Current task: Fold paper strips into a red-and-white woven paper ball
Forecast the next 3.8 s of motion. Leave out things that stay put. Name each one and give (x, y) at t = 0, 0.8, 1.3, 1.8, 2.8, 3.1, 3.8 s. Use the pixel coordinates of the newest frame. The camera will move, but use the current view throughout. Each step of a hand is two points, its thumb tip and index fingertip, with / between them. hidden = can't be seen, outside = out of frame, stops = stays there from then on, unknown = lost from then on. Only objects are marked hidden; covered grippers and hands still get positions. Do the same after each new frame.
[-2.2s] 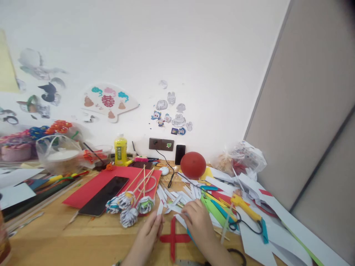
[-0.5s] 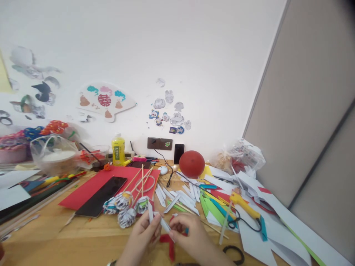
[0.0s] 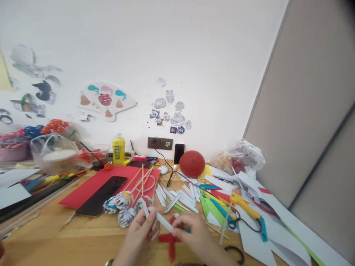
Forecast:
bunch of folded white-and-red paper strips: (146, 211) (161, 222) (164, 228) (166, 221) (148, 213) (148, 217) (163, 223)
folded white paper strip: hidden hidden hidden hidden (169, 202) (159, 216) (170, 236)
left hand: (157, 209)/(155, 219) (163, 219)/(167, 231) (167, 234)/(169, 224) (166, 227)/(168, 225) (157, 215)/(160, 213) (159, 218)/(158, 226) (164, 224)/(170, 222)
right hand: (172, 231)/(169, 233) (173, 227)/(173, 238) (168, 232)/(172, 247) (173, 224)/(174, 230) (179, 222)/(173, 218) (170, 239)/(163, 234) (172, 227)/(176, 236)

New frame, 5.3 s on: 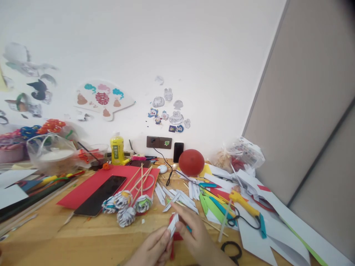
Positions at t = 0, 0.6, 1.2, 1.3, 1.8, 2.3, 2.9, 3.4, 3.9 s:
bunch of folded white-and-red paper strips: (172, 226) (172, 224) (174, 217) (175, 217) (168, 234) (162, 212) (156, 209) (155, 210) (148, 213)
folded white paper strip: (171, 202) (171, 202) (171, 202) (171, 202) (171, 202) (171, 202) (171, 202) (167, 213) (162, 227)
right hand: (175, 225)/(169, 207) (173, 220)/(167, 213) (181, 205)/(180, 208) (181, 205)/(181, 207) (172, 223)/(173, 230) (180, 212)/(175, 208) (192, 206)/(185, 205) (172, 200)/(171, 203) (162, 218)/(161, 226)

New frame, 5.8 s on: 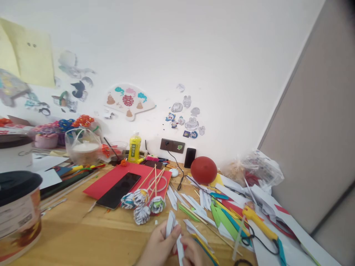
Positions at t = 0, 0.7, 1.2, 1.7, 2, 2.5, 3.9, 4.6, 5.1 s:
bunch of folded white-and-red paper strips: (170, 225) (174, 224) (169, 219) (167, 217) (169, 219) (171, 218) (173, 224) (175, 224) (179, 231)
folded white paper strip: (180, 249) (182, 242) (179, 232) (177, 230) hidden hidden hidden hidden hidden
folded white paper strip: hidden hidden (188, 185) (185, 211) (180, 225) (180, 224) (181, 220) (182, 225) (185, 227)
left hand: (182, 224)/(177, 236) (184, 224)/(179, 237) (178, 217)/(180, 224) (180, 216)/(177, 222) (180, 219)/(181, 220) (182, 219)/(178, 229) (182, 224)/(181, 229) (183, 225)/(183, 231) (191, 234)/(186, 242)

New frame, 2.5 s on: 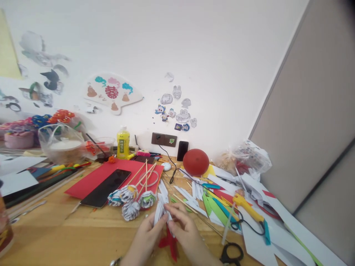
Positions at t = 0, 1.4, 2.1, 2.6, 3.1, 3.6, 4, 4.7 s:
bunch of folded white-and-red paper strips: (160, 213) (163, 218) (164, 218) (168, 225) (169, 225) (164, 215) (163, 215) (160, 213)
folded white paper strip: (169, 218) (171, 213) (171, 219) (174, 220) (176, 220) (170, 209) (168, 208) (164, 207)
left hand: (171, 213)/(168, 223) (171, 217)/(171, 223) (173, 219)/(173, 224) (180, 227)/(176, 234) (180, 229)/(176, 240) (171, 215)/(164, 229) (171, 214)/(165, 229) (169, 211)/(165, 222)
right hand: (170, 221)/(164, 206) (177, 217)/(170, 211) (174, 219)/(167, 204) (178, 212)/(174, 199) (180, 211)/(177, 209) (198, 197)/(194, 196) (199, 200)/(195, 202) (191, 197)/(189, 191)

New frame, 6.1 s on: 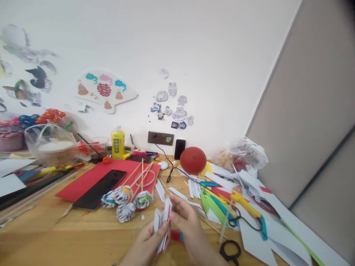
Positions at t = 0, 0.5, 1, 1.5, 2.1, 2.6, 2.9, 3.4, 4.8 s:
bunch of folded white-and-red paper strips: (161, 222) (164, 221) (167, 223) (160, 219) (146, 210) (143, 209) (146, 211) hidden hidden
left hand: (168, 221)/(165, 237) (171, 228)/(167, 239) (177, 236)/(176, 249) (169, 220)/(163, 236) (160, 206)/(153, 221) (157, 205)/(149, 222) (160, 207)/(152, 224) unknown
right hand: (169, 215)/(166, 202) (171, 211)/(164, 203) (176, 204)/(171, 205) (169, 204)/(163, 205) (171, 188)/(168, 189) (169, 213)/(165, 219) (167, 218)/(161, 216) (196, 193)/(196, 192) (169, 225)/(164, 226)

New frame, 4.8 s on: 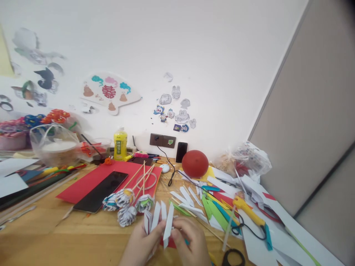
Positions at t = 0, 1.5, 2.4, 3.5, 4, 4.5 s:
right hand: (172, 231)/(166, 232) (173, 237)/(170, 242) (198, 197)/(197, 204) (187, 238)/(177, 226) (176, 243)/(167, 225) (176, 238)/(171, 238)

